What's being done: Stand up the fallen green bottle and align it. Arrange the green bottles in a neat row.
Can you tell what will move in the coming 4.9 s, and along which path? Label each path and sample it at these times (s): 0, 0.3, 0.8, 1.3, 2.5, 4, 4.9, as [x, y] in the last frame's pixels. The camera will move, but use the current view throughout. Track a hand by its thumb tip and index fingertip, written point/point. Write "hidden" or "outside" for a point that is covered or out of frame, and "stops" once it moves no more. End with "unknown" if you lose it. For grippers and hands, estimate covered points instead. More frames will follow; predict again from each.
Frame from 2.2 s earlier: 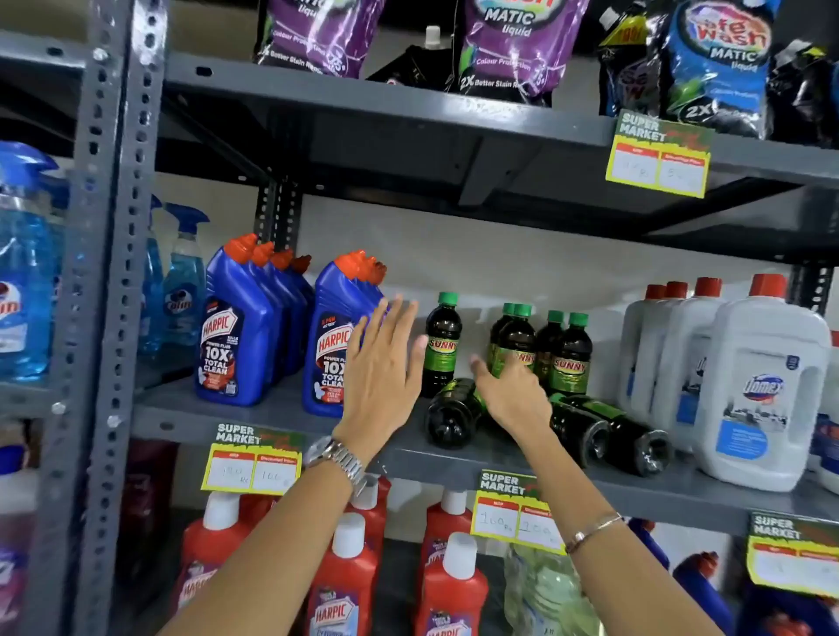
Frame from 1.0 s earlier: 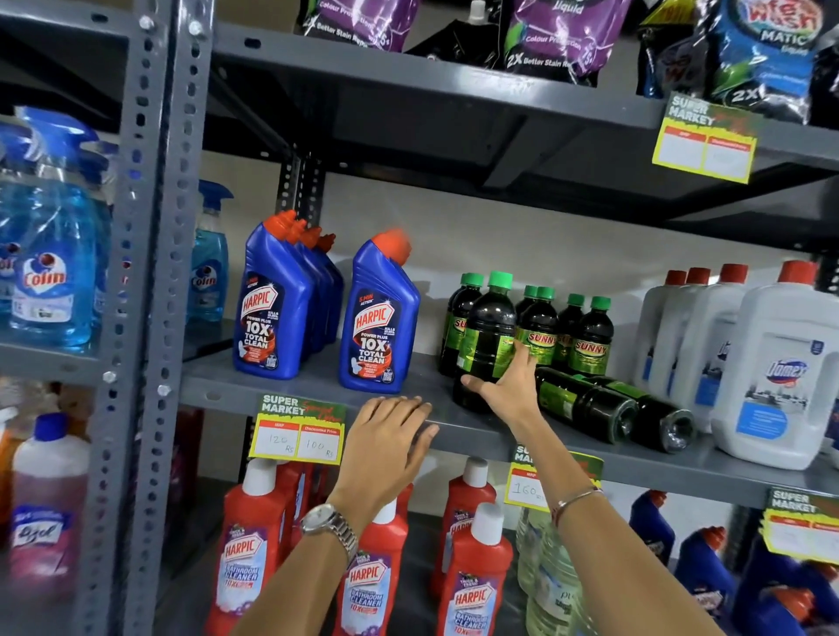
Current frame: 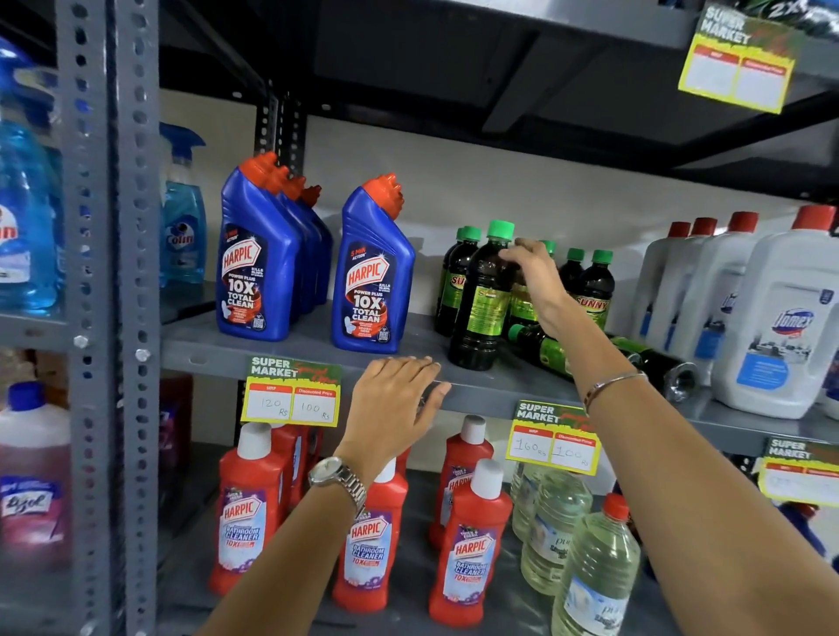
dark Sunny bottle with green cap: [548, 351] [548, 351] [548, 351] [548, 351] [594, 360] [598, 320] [590, 318]
left hand: [442, 383]/[433, 371] [444, 383]/[432, 373] [442, 384]/[432, 372] [441, 388]/[432, 372] [538, 399]/[522, 384] stops
right hand: [498, 251]/[508, 243] [480, 261]/[510, 250] [490, 258]/[498, 245] [490, 265]/[497, 249] [550, 344]/[573, 341] [594, 288]/[589, 265] [589, 281]/[592, 265]

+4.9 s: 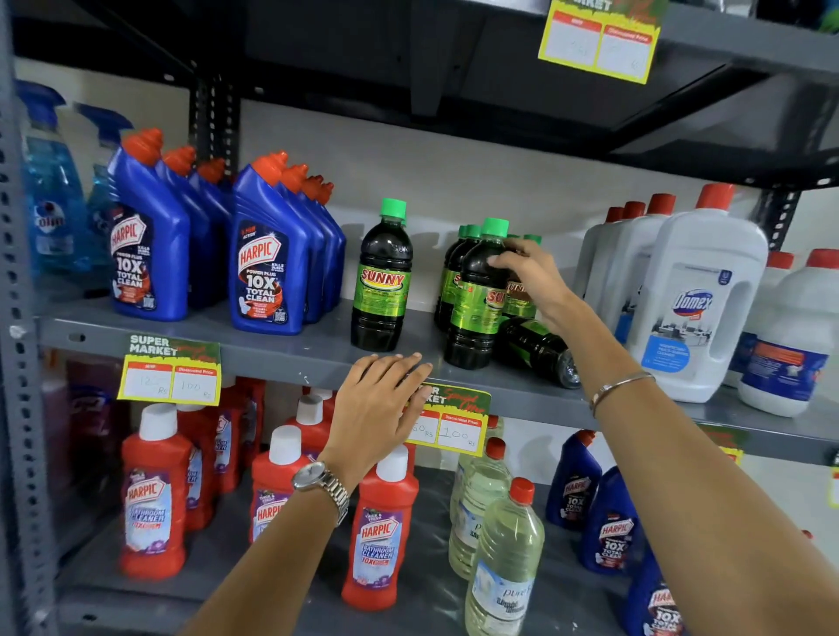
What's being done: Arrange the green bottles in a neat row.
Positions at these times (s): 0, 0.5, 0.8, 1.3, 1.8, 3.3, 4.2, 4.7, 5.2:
dark Sunny bottle with green cap: [539, 350] [539, 350] [539, 350] [539, 350] [546, 350] [579, 317] [570, 314] stops
left hand: [423, 382]/[422, 364] [423, 384]/[422, 365] [423, 386]/[422, 366] [429, 385]/[427, 364] [507, 399]/[502, 378] [508, 400]/[502, 381] [508, 401]/[502, 379] [508, 400]/[502, 380] [477, 356]/[424, 307]
right hand: [486, 261]/[498, 246] [480, 269]/[494, 248] [476, 269]/[492, 247] [483, 270]/[499, 249] [522, 340]/[550, 333] [566, 277]/[589, 256] [572, 271]/[582, 259] [570, 283]/[575, 269] [534, 375]/[550, 330]

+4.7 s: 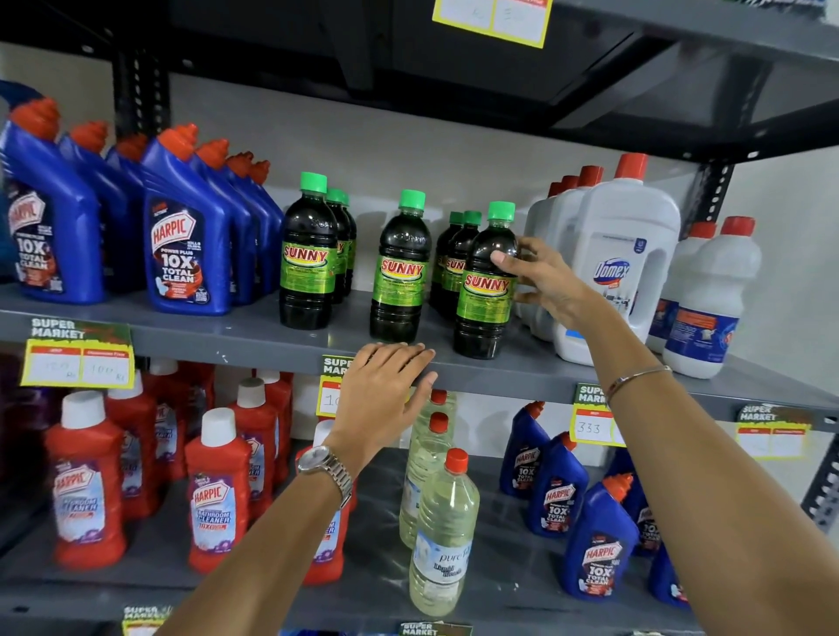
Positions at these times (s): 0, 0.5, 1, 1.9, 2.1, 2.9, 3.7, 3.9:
left hand: [430, 371]/[427, 353] [403, 330]/[356, 284] [416, 335]/[396, 297] [412, 335]/[388, 297] [407, 332]/[359, 275] [336, 312]/[294, 276] [328, 311]/[293, 275] [327, 311]/[295, 274]
right hand: [489, 255]/[500, 242] [459, 347]/[481, 303] [458, 338]/[469, 305] [463, 339]/[472, 305] [465, 336]/[506, 308] [372, 316]/[418, 292] stops

